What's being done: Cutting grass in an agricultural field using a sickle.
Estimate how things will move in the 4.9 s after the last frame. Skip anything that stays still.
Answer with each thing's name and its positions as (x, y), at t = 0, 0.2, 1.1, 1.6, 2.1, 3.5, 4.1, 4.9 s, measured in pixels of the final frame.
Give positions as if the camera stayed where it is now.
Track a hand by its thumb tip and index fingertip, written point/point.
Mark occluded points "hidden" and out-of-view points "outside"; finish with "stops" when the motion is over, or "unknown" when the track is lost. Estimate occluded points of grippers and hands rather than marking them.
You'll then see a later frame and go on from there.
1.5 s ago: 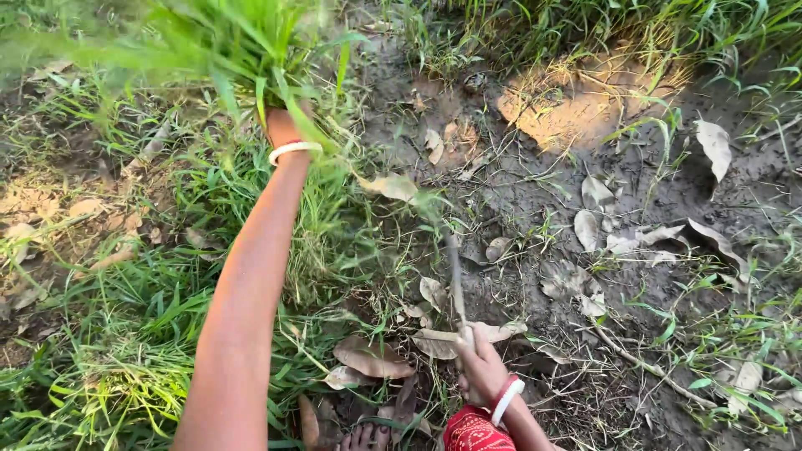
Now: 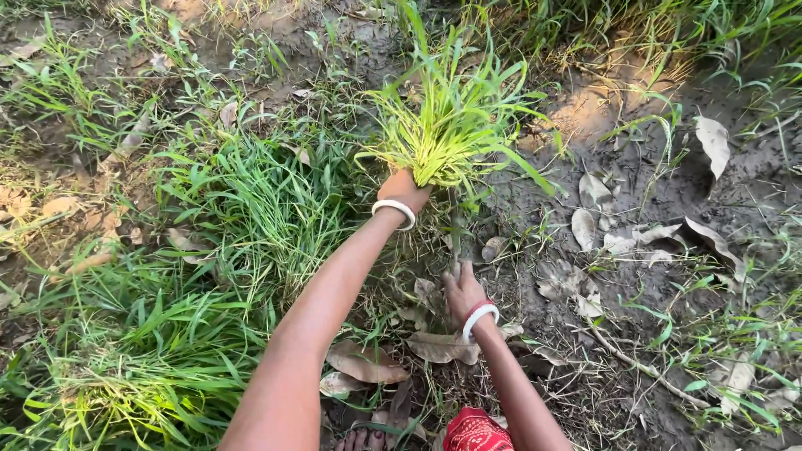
sickle: (456, 251) (482, 280) (506, 313) (485, 317) (496, 313) (516, 300) (470, 303) (449, 278)
bunch of green grass: (445, 125) (441, 129) (344, 101) (485, 193) (494, 203) (286, 70) (456, 154) (482, 186)
left hand: (434, 183)/(420, 174) (432, 182)/(418, 172) (377, 178)/(351, 167) (447, 248)/(441, 235) (445, 248)/(442, 233) (324, 127)/(297, 127) (413, 206)/(404, 195) (429, 220)/(430, 205)
right hand: (447, 276)/(455, 266) (469, 315)/(475, 306) (503, 356)/(501, 344) (480, 355)/(482, 340) (489, 354)/(491, 339) (508, 349)/(506, 339) (465, 345)/(466, 337) (441, 309)/(448, 296)

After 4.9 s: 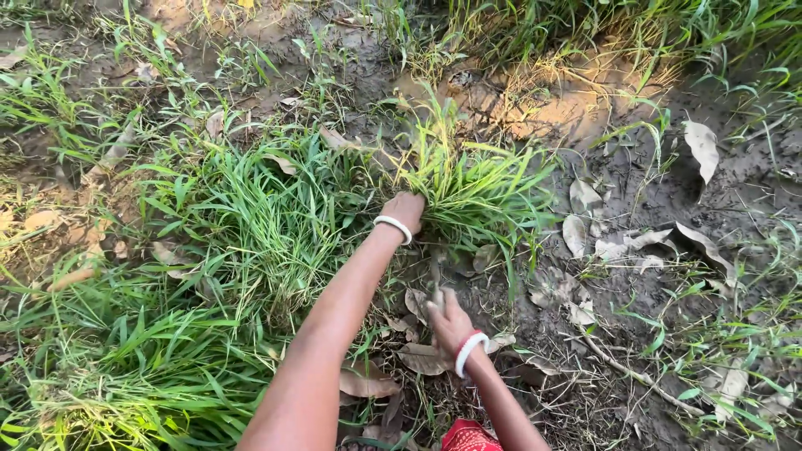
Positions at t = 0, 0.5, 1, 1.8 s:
sickle: (436, 276) (495, 284) (552, 268) (570, 255)
bunch of green grass: (466, 185) (416, 130) (243, 4) (234, 138)
left hand: (415, 220)/(416, 206) (359, 157)/(358, 157) (227, 70)/(201, 61) (362, 133)/(357, 121)
right hand: (429, 306)/(435, 294) (486, 323)/(487, 316) (535, 313)/(539, 306) (540, 292)/(554, 285)

